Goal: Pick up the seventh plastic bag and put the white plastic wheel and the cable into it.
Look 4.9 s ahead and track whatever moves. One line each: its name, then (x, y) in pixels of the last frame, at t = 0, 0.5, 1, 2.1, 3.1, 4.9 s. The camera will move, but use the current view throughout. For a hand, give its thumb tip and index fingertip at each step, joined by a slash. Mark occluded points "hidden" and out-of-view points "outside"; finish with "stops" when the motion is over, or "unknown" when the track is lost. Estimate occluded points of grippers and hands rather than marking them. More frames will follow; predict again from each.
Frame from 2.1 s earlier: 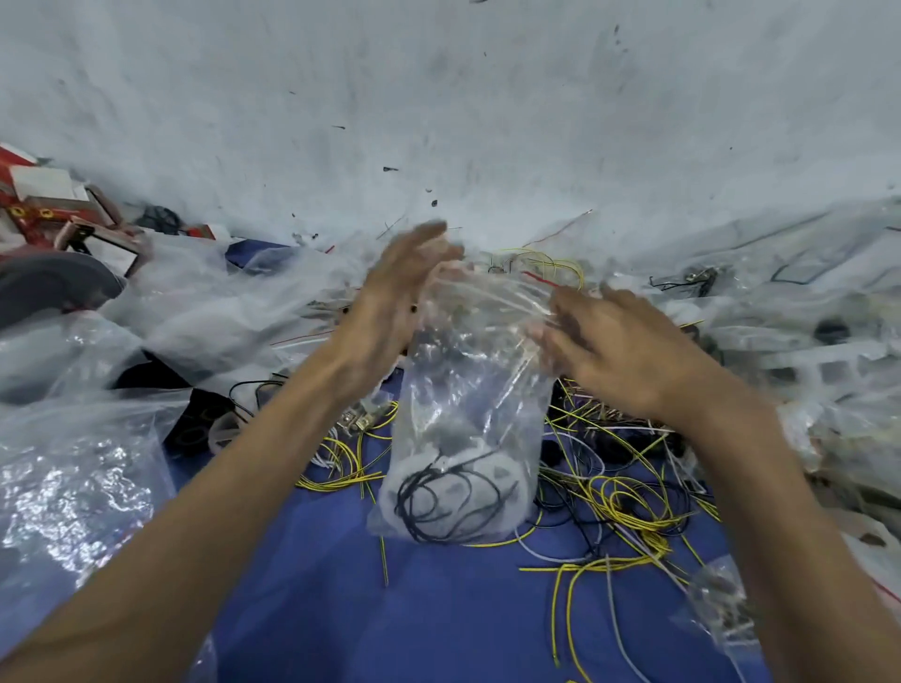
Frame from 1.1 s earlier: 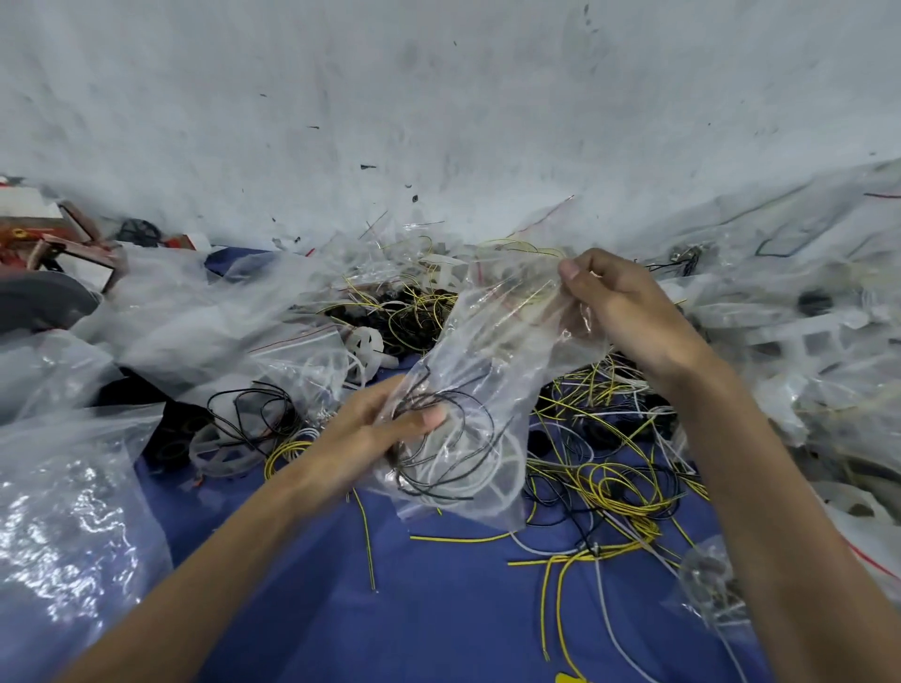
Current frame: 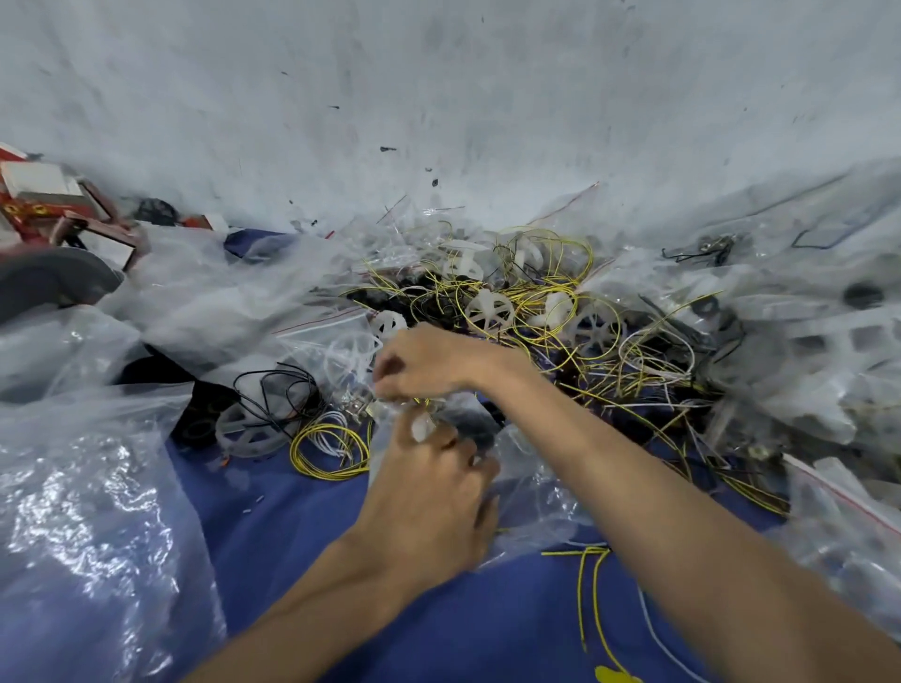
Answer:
clear zip bag with white wheel and black cable: (500, 486) (497, 491) (494, 496) (505, 502) (505, 502) (470, 458)
coiled yellow cable: (331, 449) (326, 388) (321, 331) (560, 354) (633, 275) (432, 465)

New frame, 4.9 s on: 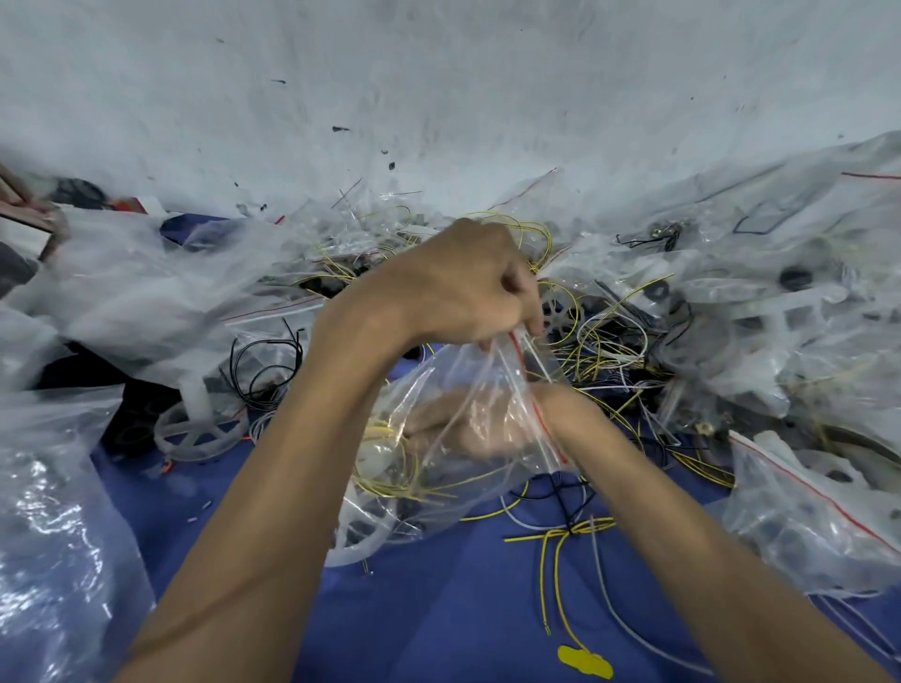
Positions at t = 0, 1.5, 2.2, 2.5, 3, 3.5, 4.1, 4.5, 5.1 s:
clear zip bag with white wheel and black cable: (429, 451) (500, 321) (423, 372) (382, 380) (399, 383) (402, 400) (387, 415) (397, 429) (388, 411)
coiled yellow cable: (387, 462) (494, 318) (393, 412) (350, 415) (357, 411) (352, 409) (353, 410) (354, 410) (346, 407)
white plastic wheel with stem: hidden hidden hidden hidden hidden hidden (464, 306) (443, 289) (443, 289)
left hand: (512, 300)/(552, 331) (461, 331)/(471, 292) (344, 333)/(368, 355) (338, 338)/(355, 345) (472, 283)/(477, 279) (487, 335)/(474, 352) (463, 404)/(434, 397) (471, 413)/(444, 406) (458, 372)/(427, 375)
right hand: (490, 413)/(487, 410) (542, 243)/(533, 229) (522, 277)/(524, 307) (548, 329)/(534, 332) (528, 341)/(542, 328) (446, 343)/(451, 347) (458, 351)/(458, 327) (412, 354)/(396, 329) (526, 327)/(541, 323)

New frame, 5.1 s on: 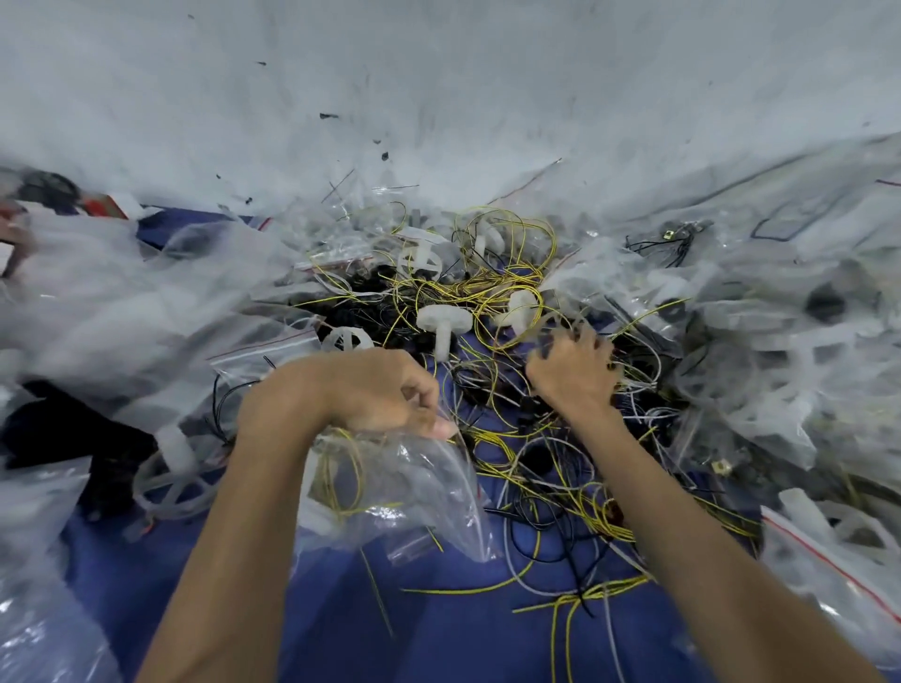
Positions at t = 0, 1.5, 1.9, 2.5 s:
left hand: (463, 429)/(429, 433) (485, 430)/(448, 437) (469, 417)/(426, 433) (480, 415)/(406, 439)
right hand: (532, 349)/(547, 342) (570, 353)/(594, 333) (545, 361)/(551, 355) (481, 384)/(492, 375)

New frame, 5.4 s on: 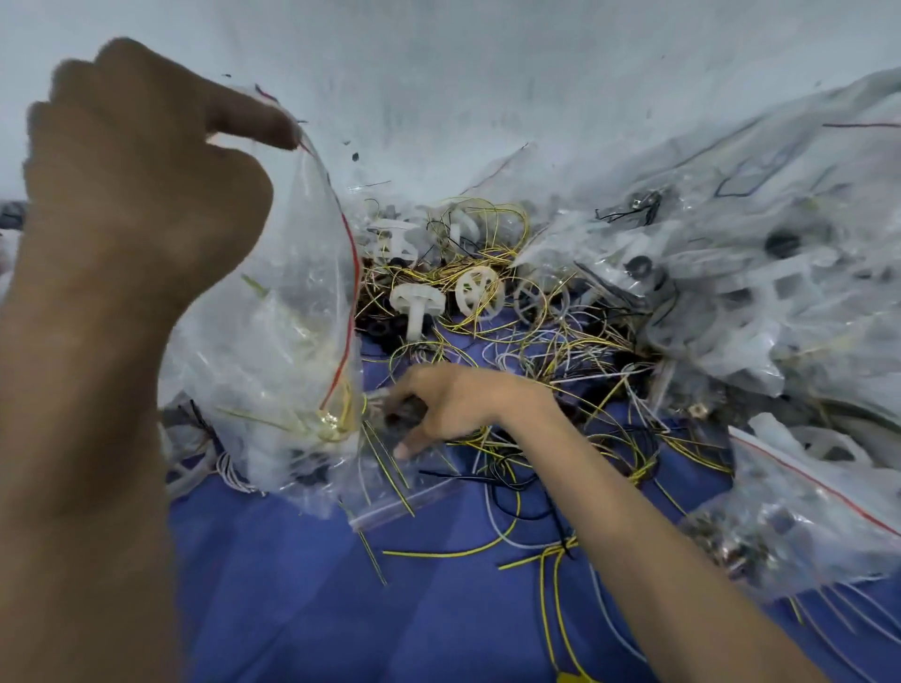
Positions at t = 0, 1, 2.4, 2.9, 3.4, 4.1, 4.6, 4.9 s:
clear zip bag with white wheel and black cable: hidden (388, 448) (386, 446) (397, 461) (388, 466) (367, 412) (358, 416) (351, 428)
coiled yellow cable: hidden (355, 429) hidden hidden hidden (337, 407) (351, 423) (363, 436)
small clear bag of metal parts: (245, 313) (245, 313) (245, 313) (245, 313) (305, 289) (396, 202) (435, 184) (458, 195)
right hand: (392, 449)/(386, 414) (552, 268)/(558, 269) (600, 308)/(601, 294) (467, 301)/(471, 297) (363, 300)/(358, 310) (488, 259)/(462, 260) (416, 319)/(436, 317) (421, 299)/(425, 311)

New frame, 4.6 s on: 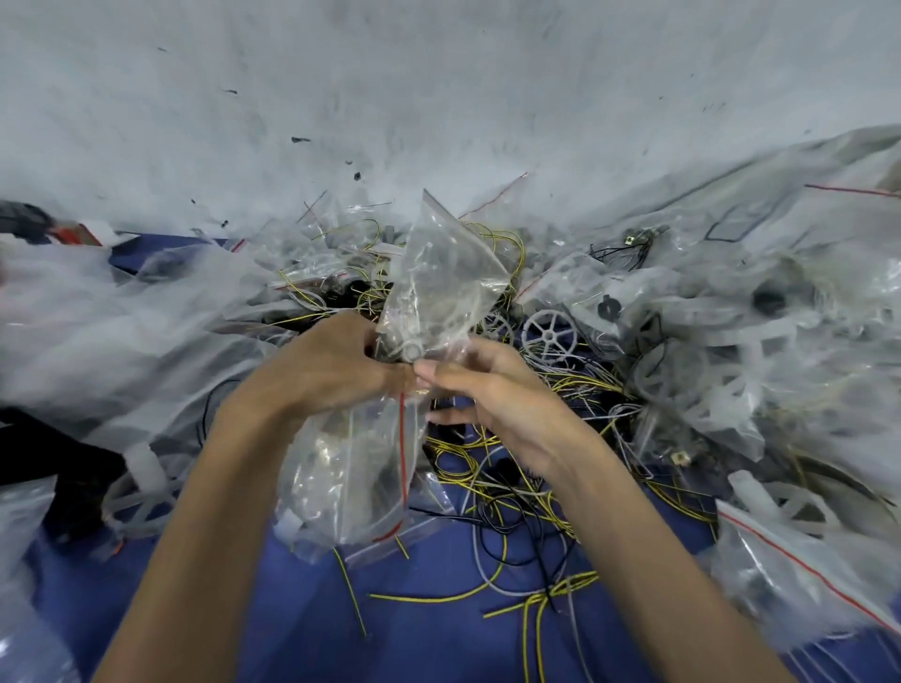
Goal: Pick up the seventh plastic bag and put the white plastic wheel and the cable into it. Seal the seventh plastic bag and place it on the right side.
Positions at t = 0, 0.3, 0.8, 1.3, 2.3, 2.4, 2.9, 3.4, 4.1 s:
clear zip bag with white wheel and black cable: (352, 465) (345, 482) (370, 468) (364, 471) (347, 453) (358, 459) (382, 447) (399, 425) (424, 417)
coiled yellow cable: (345, 472) (356, 489) (363, 475) (354, 479) (384, 472) (386, 472) (398, 470) (410, 468) (459, 468)
small clear bag of metal parts: (439, 289) (448, 307) (474, 290) (488, 302) (367, 407) (355, 469) (361, 458) (389, 434) (418, 425)
left hand: (438, 375)/(400, 390) (454, 363)/(416, 406) (414, 376)/(432, 335) (426, 375)/(429, 350) (377, 312)/(391, 286) (379, 316)/(399, 294) (388, 310)/(397, 323) (355, 293)/(370, 295) (341, 296)/(343, 302)
right hand: (412, 371)/(431, 369) (418, 354)/(421, 369) (461, 335)/(453, 327) (420, 351)/(404, 346) (353, 418)/(358, 418) (384, 436)/(402, 444) (395, 330)/(407, 351) (496, 391)/(495, 391) (514, 310)/(505, 321)

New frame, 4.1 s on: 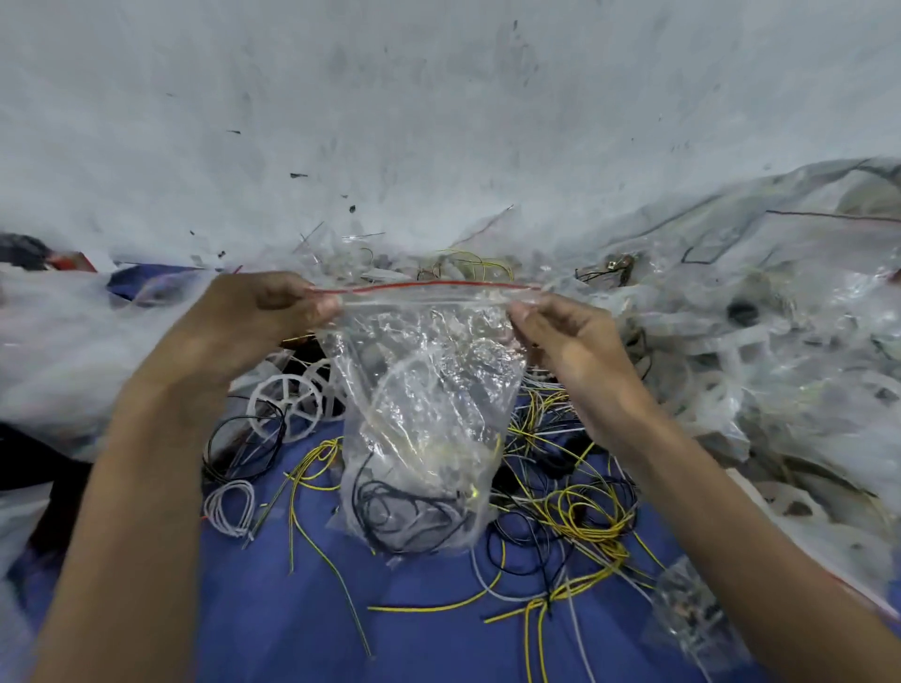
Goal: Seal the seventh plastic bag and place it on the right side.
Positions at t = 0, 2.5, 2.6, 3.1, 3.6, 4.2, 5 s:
clear zip bag with white wheel and black cable: (422, 415) (513, 329) (467, 312) (443, 445) (448, 431) (447, 433) (451, 443)
coiled yellow cable: (458, 465) (475, 347) (460, 307) (456, 534) (449, 513) stops
small clear bag of metal parts: (420, 408) hidden hidden (447, 417) (457, 410) stops
left hand: (344, 299)/(345, 307) (457, 333)/(460, 348) (438, 296)/(441, 332) (411, 322)/(423, 327) (375, 308)/(373, 320) (391, 318)/(389, 312) (405, 324)/(402, 321)
right hand: (506, 312)/(498, 322) (535, 298)/(477, 335) (568, 286)/(463, 327) (486, 351)/(469, 349) (517, 290)/(514, 305) (494, 298)/(489, 297) (470, 312)/(467, 314)

